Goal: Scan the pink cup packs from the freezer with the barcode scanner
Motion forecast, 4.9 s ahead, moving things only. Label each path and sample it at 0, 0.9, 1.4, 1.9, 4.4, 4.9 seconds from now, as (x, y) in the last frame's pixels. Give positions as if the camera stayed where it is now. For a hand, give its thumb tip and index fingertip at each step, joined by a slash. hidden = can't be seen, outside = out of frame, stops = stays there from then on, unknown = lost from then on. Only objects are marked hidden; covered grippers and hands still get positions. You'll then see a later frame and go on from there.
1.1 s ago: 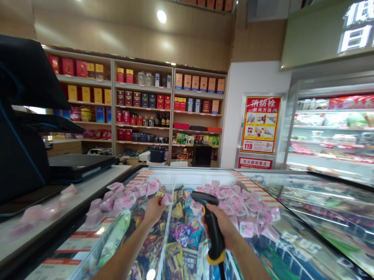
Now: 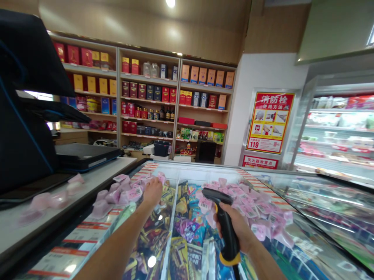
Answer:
black and yellow barcode scanner: (226, 226) (203, 228) (195, 242) (223, 220) (220, 225) (222, 224)
pink cup pack: hidden (158, 193) (157, 199) (177, 198) hidden hidden
left hand: (164, 188)/(162, 185) (159, 190)/(158, 189) (156, 192)/(160, 194) (179, 197)/(176, 193) (176, 184)/(175, 181) (197, 196)/(196, 191)
right hand: (219, 203)/(216, 211) (197, 205)/(192, 222) (187, 215)/(185, 231) (217, 200)/(214, 209) (214, 205)/(211, 216) (216, 204)/(214, 215)

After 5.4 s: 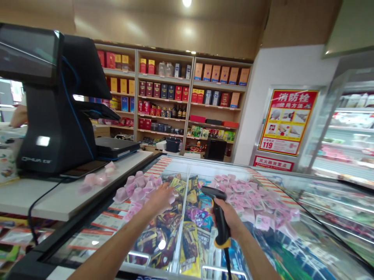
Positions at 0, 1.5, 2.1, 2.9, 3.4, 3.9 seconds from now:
black and yellow barcode scanner: (220, 216) (236, 209) (244, 208) (226, 214) (223, 219) (226, 213)
pink cup pack: (172, 198) (196, 189) (206, 188) hidden hidden hidden
pink cup pack: hidden hidden hidden (179, 188) (187, 185) (194, 184)
left hand: (170, 207)/(177, 193) (195, 183)/(192, 182) (203, 190)/(204, 187) (175, 189)/(180, 180) (183, 189)/(187, 178) (190, 189)/(194, 181)
right hand: (215, 198)/(212, 212) (233, 192)/(231, 201) (240, 192)/(239, 200) (222, 195)/(218, 204) (218, 198)/(214, 211) (223, 194)/(219, 206)

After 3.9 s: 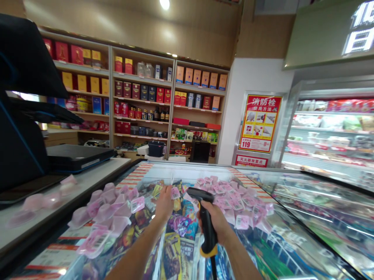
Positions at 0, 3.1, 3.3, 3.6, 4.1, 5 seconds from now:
black and yellow barcode scanner: (206, 221) (224, 214) (224, 215) (215, 219) (198, 231) (200, 234)
pink cup pack: hidden (131, 211) (131, 211) (131, 211) (142, 204) (160, 193)
left hand: (170, 198)/(175, 189) (182, 200)/(179, 198) (189, 200)/(187, 198) (165, 194)/(163, 191) (142, 207)/(140, 205) (156, 199)/(162, 190)
right hand: (202, 200)/(198, 214) (222, 197)/(218, 203) (221, 199)/(218, 204) (212, 201)/(209, 210) (195, 208)/(189, 225) (195, 207)/(189, 224)

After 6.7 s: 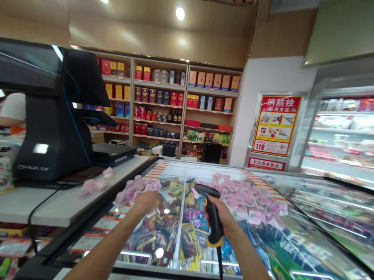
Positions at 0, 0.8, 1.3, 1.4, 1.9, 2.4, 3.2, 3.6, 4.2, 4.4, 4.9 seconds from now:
black and yellow barcode scanner: (213, 215) (214, 219) (214, 214) (215, 213) (232, 205) (217, 215) (202, 221) (214, 215) (216, 218) (218, 215) (230, 212)
pink cup pack: hidden (174, 186) (180, 187) (181, 188) (191, 190) hidden hidden hidden hidden hidden hidden
pink cup pack: hidden hidden hidden hidden hidden hidden hidden (156, 197) (177, 182) (178, 183) (187, 189)
left hand: (155, 210)/(158, 199) (171, 189)/(173, 178) (177, 191)/(180, 180) (178, 192)/(181, 181) (193, 191)/(190, 188) (171, 194)/(172, 186) (146, 212)/(148, 197) (154, 201)/(153, 190) (172, 187)/(176, 176) (174, 188)/(177, 177) (189, 192)/(186, 189)
right hand: (210, 197)/(205, 209) (209, 199)/(205, 212) (208, 194)/(204, 208) (210, 194)/(206, 208) (229, 190)/(226, 197) (213, 196)/(210, 209) (197, 201)/(194, 214) (209, 197)/(205, 211) (212, 197)/(208, 211) (215, 194)/(210, 208) (225, 193)/(222, 205)

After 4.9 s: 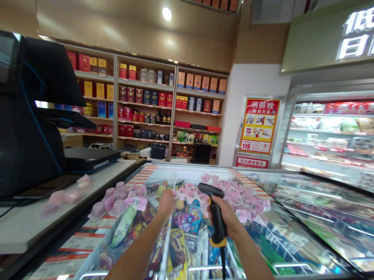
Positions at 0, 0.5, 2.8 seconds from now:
black and yellow barcode scanner: (216, 215) (205, 220) (202, 213)
left hand: (177, 196)/(174, 193) (152, 200)/(157, 192) (160, 191)/(158, 190)
right hand: (212, 196)/(209, 208) (201, 199)/(197, 214) (199, 195)/(197, 206)

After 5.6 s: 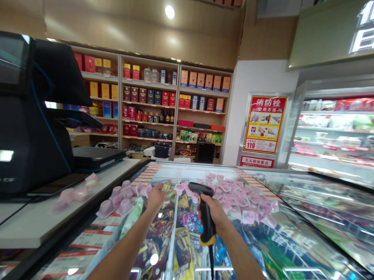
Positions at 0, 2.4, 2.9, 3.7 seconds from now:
black and yellow barcode scanner: (206, 213) (213, 210) (187, 219) (190, 222)
right hand: (202, 195)/(199, 206) (209, 192)/(207, 203) (183, 199)/(181, 210) (186, 200)/(183, 214)

